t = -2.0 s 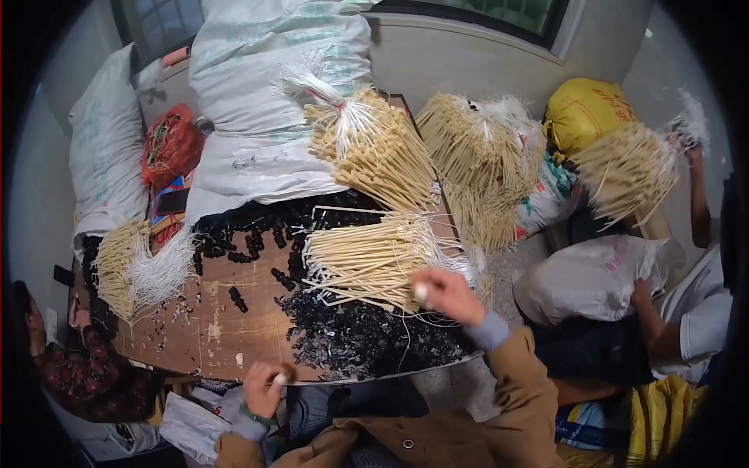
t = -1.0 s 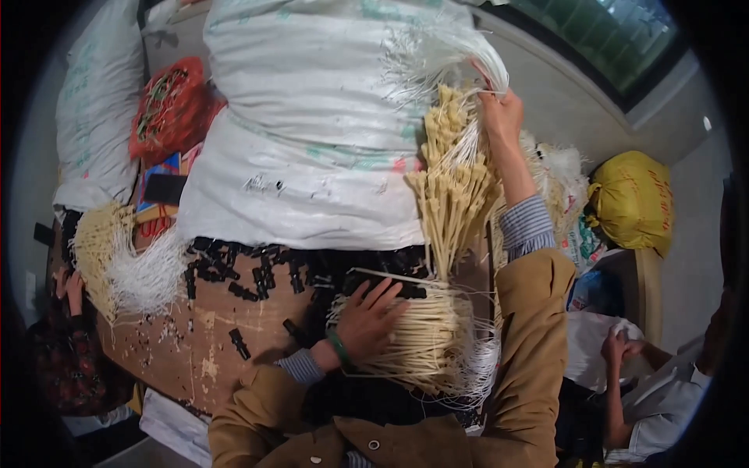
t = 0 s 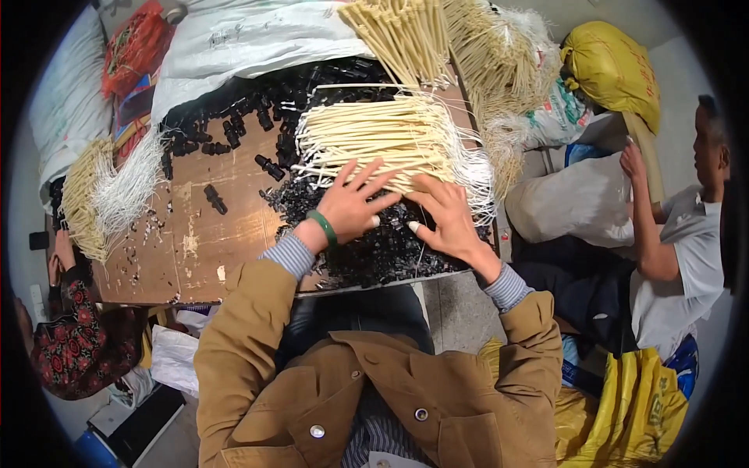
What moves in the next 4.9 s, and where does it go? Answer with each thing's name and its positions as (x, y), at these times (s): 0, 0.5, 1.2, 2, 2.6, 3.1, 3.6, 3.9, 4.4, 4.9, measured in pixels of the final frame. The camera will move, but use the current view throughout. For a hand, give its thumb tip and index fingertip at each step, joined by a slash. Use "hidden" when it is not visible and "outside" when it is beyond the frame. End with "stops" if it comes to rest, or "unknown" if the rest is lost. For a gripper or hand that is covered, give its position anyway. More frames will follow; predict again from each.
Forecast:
left hand: (374, 223)/(400, 200) (366, 169)/(386, 165) (230, 237)/(207, 203) (170, 232)/(151, 207) (198, 110)/(196, 88) (213, 66)/(215, 60) (213, 112)/(201, 90) (223, 184)/(212, 148) (309, 270)/(321, 242) (260, 198)/(265, 185)
right hand: (423, 214)/(413, 190) (499, 162)/(493, 130) (251, 236)/(233, 208) (202, 119)/(204, 105) (239, 26)/(243, 23) (284, 13)/(274, 16) (220, 74)/(222, 63) (264, 130)/(256, 104) (398, 196)/(393, 181) (384, 180)/(380, 173)

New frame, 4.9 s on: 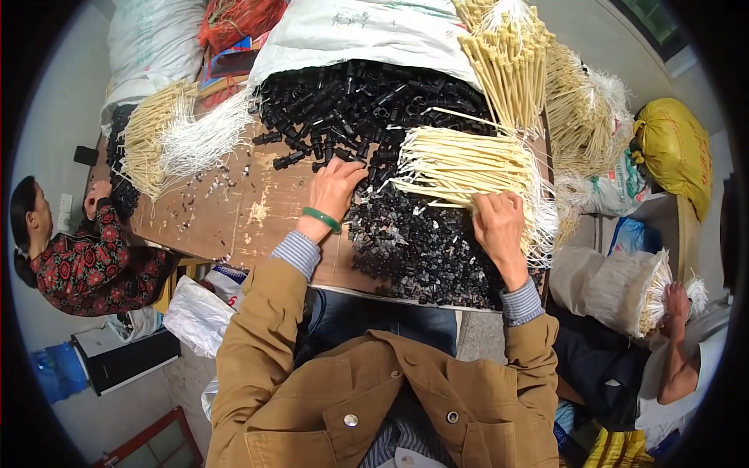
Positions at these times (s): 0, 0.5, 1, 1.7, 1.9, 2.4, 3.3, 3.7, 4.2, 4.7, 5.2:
black plastic socket: (357, 178) (344, 183) (343, 198) hidden hidden hidden hidden hidden hidden hidden hidden
handful of small black and white plastic bits: hidden hidden hidden hidden hidden (171, 179) (171, 179) (171, 179) (179, 185) (182, 208) (196, 208)
left hand: (354, 185)/(363, 175) (333, 190)/(344, 174) (342, 216)/(347, 191) (177, 224)/(168, 209) (175, 197)/(169, 181) (178, 184)/(172, 167) (189, 155)/(193, 133) (175, 182)/(179, 165) (177, 196)/(179, 172) (179, 230)/(176, 200) (190, 230)/(175, 205)
right hand: (477, 206)/(476, 199) (444, 233)/(437, 219) (438, 249)/(430, 233) (282, 223)/(268, 207) (229, 204)/(222, 191) (208, 181)/(205, 159) (212, 141)/(212, 130) (203, 170)/(210, 154) (200, 171)/(204, 153) (192, 214)/(187, 197) (193, 151)/(193, 139)

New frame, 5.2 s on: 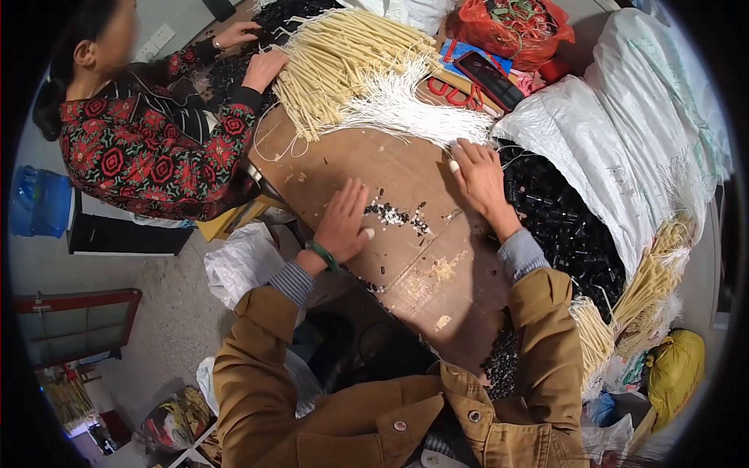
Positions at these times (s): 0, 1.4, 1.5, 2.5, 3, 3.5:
handful of small black and white plastic bits: (396, 215) (374, 221) (369, 218) hidden hidden hidden
left hand: (367, 229)/(368, 187) (332, 215)/(333, 178) (326, 215)/(322, 177) (312, 207)/(307, 169) (317, 198)/(314, 166) (316, 201)/(314, 166)
right hand: (450, 164)/(452, 145) (354, 264)/(338, 245) (355, 258)/(344, 239) (329, 242)/(325, 204) (342, 256)/(350, 207) (360, 218)/(362, 205)

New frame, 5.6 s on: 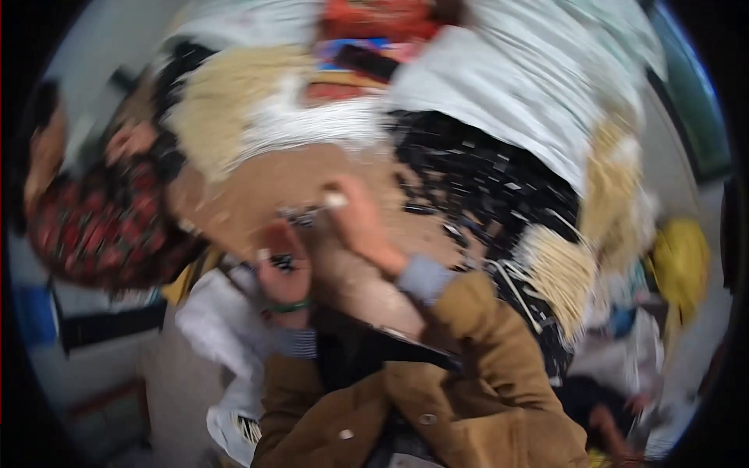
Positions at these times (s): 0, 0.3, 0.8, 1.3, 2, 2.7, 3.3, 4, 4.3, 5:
handful of small black and white plastic bits: (282, 261) (244, 290) (250, 264) (252, 258) (269, 258) (241, 274) (254, 266) (237, 276) (241, 280) (234, 284)
left hand: (263, 250)/(265, 227) (226, 280)/(221, 260) (241, 254)/(238, 228) (235, 257)/(233, 233) (246, 243)/(250, 220) (224, 265)/(221, 249) (232, 253)/(236, 235) (218, 263)/(218, 244) (219, 268)/(218, 249) (218, 278)/(214, 257)
right hand: (331, 203)/(327, 183) (287, 221)/(285, 197) (280, 206)/(280, 203) (263, 211)/(260, 207) (246, 241)/(247, 234) (291, 207)/(288, 196) (277, 221)/(274, 212) (316, 229)/(306, 211) (278, 218)/(269, 206) (261, 250)/(254, 241)

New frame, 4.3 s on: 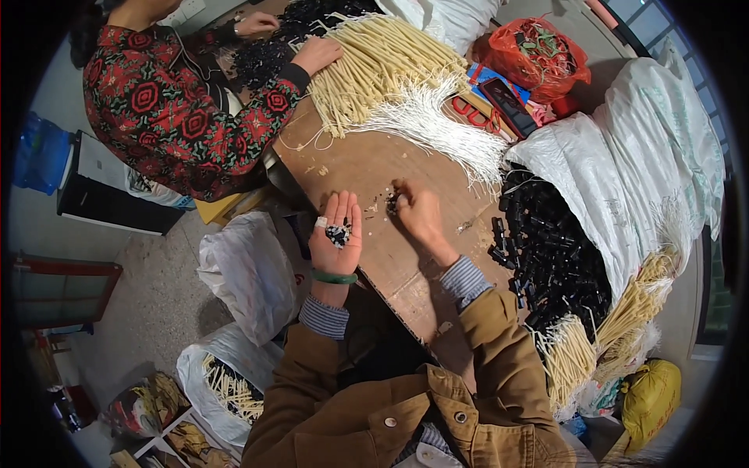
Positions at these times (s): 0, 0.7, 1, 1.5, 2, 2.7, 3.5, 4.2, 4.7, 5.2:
handful of small black and white plastic bits: (338, 235) (332, 237) (330, 237) (347, 228) (359, 228) (328, 227) (341, 228) (334, 230) stops
left hand: (322, 212)/(331, 194) (316, 221)/(325, 200) (316, 219)/(325, 197) (333, 207)/(344, 189) (347, 205)/(357, 189) (314, 207)/(322, 190) (327, 209)/(337, 192) (318, 212)/(328, 195) stops
right hand: (405, 198)/(400, 183) (373, 218)/(372, 207) (393, 213)/(392, 197) (388, 206)/(386, 195) (383, 216)/(376, 202) (370, 206)/(370, 193) (363, 215)/(353, 208) (374, 201)/(373, 196) (389, 199)/(384, 193) (376, 214)/(369, 204)

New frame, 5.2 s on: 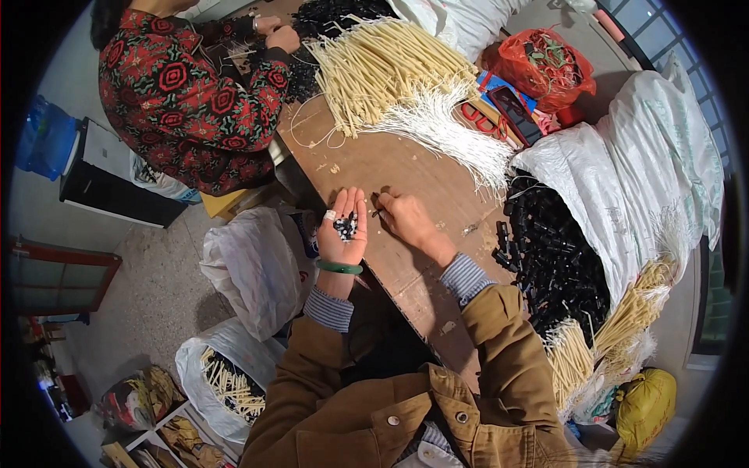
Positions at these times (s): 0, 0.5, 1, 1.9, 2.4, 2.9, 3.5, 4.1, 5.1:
handful of small black and white plastic bits: (345, 227) (351, 228) (339, 220) (345, 229) (340, 229) (349, 237) (338, 236) (447, 223) (528, 221)
left hand: (333, 208)/(342, 193) (342, 208)/(352, 193) (331, 208)/(341, 186) (333, 211)/(344, 193) (330, 208)/(340, 192) (336, 218)/(346, 200) (326, 218)/(334, 201) (460, 217)/(460, 200) (532, 231)/(548, 200)
right hand: (387, 213)/(381, 203) (376, 216)/(365, 218) (383, 198)/(382, 200) (430, 226)/(428, 211) (385, 223)/(386, 209) (377, 227)/(370, 222) (379, 219)/(374, 209) (470, 215)/(453, 205) (538, 205)/(533, 197)

